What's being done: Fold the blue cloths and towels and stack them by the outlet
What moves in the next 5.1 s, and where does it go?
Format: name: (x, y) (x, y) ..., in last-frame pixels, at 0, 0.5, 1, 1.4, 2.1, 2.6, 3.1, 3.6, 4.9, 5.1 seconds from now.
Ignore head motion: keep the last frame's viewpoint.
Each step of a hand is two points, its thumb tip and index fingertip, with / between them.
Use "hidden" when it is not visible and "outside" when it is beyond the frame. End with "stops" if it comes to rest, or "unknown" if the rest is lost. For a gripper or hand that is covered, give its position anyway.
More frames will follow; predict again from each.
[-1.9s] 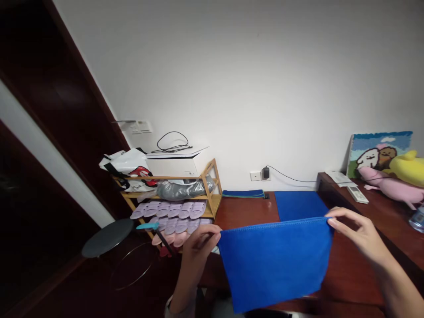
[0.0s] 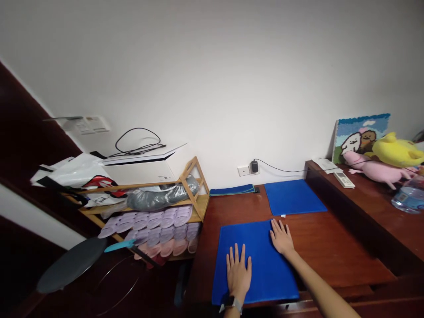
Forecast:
left hand: (246, 258)/(243, 243) (252, 248)/(251, 235) (256, 232)/(253, 222) (230, 232)/(228, 223) (267, 228)/(265, 218) (230, 233)/(228, 224) (235, 232)/(234, 220) (257, 232)/(253, 221) (271, 230)/(268, 219) (268, 232)/(264, 221)

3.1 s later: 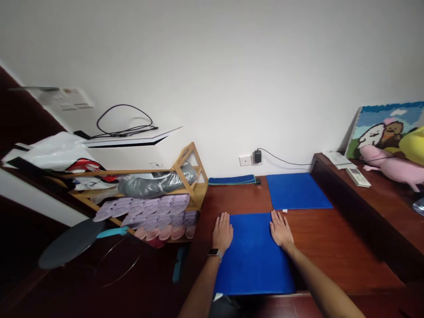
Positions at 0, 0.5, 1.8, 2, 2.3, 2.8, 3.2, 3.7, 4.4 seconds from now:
left hand: (233, 224)/(233, 211) (256, 225)/(252, 213) (271, 224)/(269, 213) (267, 226)/(264, 215) (230, 227)/(226, 216) (229, 226)/(225, 216) (275, 240)/(274, 226) (224, 243)/(223, 231) (225, 239)/(222, 226)
right hand: (271, 221)/(272, 211) (272, 222)/(272, 212) (272, 224)/(270, 213) (272, 224)/(271, 213) (271, 221)/(271, 211) (274, 235)/(275, 223) (275, 238)/(273, 224) (274, 235)/(274, 223) (275, 245)/(274, 232)

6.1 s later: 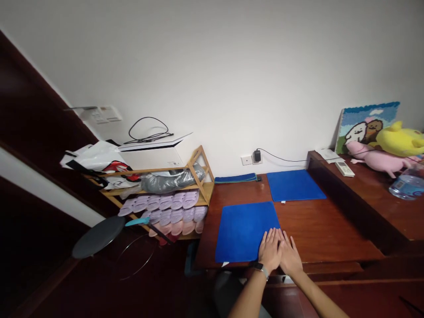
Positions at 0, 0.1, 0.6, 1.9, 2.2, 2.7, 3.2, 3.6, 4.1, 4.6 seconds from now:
blue cloth with white tag: (250, 231) (250, 231) (250, 231) (282, 261) (300, 221) (295, 168) (290, 183) (294, 186) stops
left hand: (282, 243)/(280, 229) (280, 243)/(277, 229) (227, 247)/(224, 234) (232, 232)/(234, 231) (260, 192)/(259, 192) (271, 175)/(273, 174) (273, 200)/(276, 198) (224, 216)/(225, 211) (221, 220)/(223, 213) (221, 218)/(225, 217)
right hand: (277, 247)/(273, 233) (277, 247)/(274, 233) (275, 245)/(275, 231) (341, 234)/(334, 228) (333, 186)/(329, 186) (327, 168)/(324, 166) (319, 197)/(316, 195) (306, 199)/(304, 196) (243, 185)/(241, 180) unknown

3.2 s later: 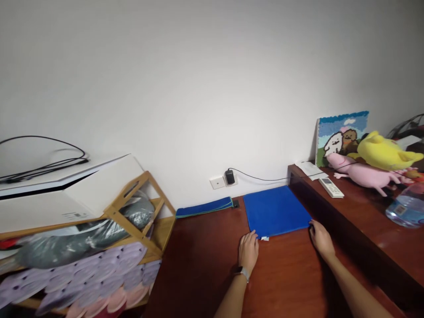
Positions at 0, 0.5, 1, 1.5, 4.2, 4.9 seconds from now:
blue towel with green trim: (205, 208) (205, 208) (204, 214) hidden (231, 221) (241, 271)
left hand: (256, 242)/(261, 236) (184, 285)/(188, 273) (180, 293)/(185, 277) (178, 292)/(185, 287) (98, 240)/(101, 237) unknown
right hand: (312, 228)/(308, 224) (298, 234)/(294, 228) (217, 219)/(215, 212) unknown

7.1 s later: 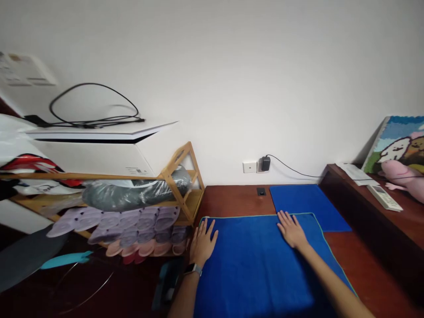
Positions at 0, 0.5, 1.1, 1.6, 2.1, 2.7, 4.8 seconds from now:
blue towel with green trim: (268, 267) (268, 267) (268, 267) (268, 267) (268, 267) (268, 267) (256, 269)
left hand: (215, 232)/(213, 220) (222, 230)/(220, 218) (211, 232)/(207, 221) (225, 230)/(227, 217) (214, 230)/(210, 219) (213, 229)/(210, 219) outside/(331, 307)
right hand: (278, 225)/(277, 214) (278, 223)/(277, 212) (295, 222)/(295, 212) (250, 232)/(248, 219) (298, 223)/(297, 212) (245, 234)/(244, 220) (315, 218)/(309, 215)

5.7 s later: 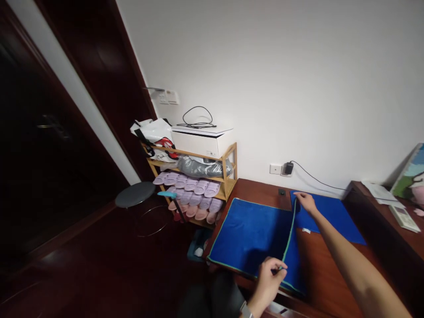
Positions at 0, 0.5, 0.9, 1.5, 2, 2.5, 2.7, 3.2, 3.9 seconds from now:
blue towel with green trim: (262, 243) (246, 244) (250, 245) (239, 235) (274, 236) (283, 250) (277, 247) (260, 228) (261, 233)
left hand: (286, 270)/(287, 269) (213, 251)/(213, 251) unknown
right hand: (297, 195)/(294, 195) (238, 198)/(235, 197) (235, 202)/(233, 201) (271, 191)/(271, 191) (336, 207)/(328, 200) (376, 248)/(367, 239) (341, 222)/(336, 214) (276, 234)/(275, 224) (269, 251)/(269, 238)

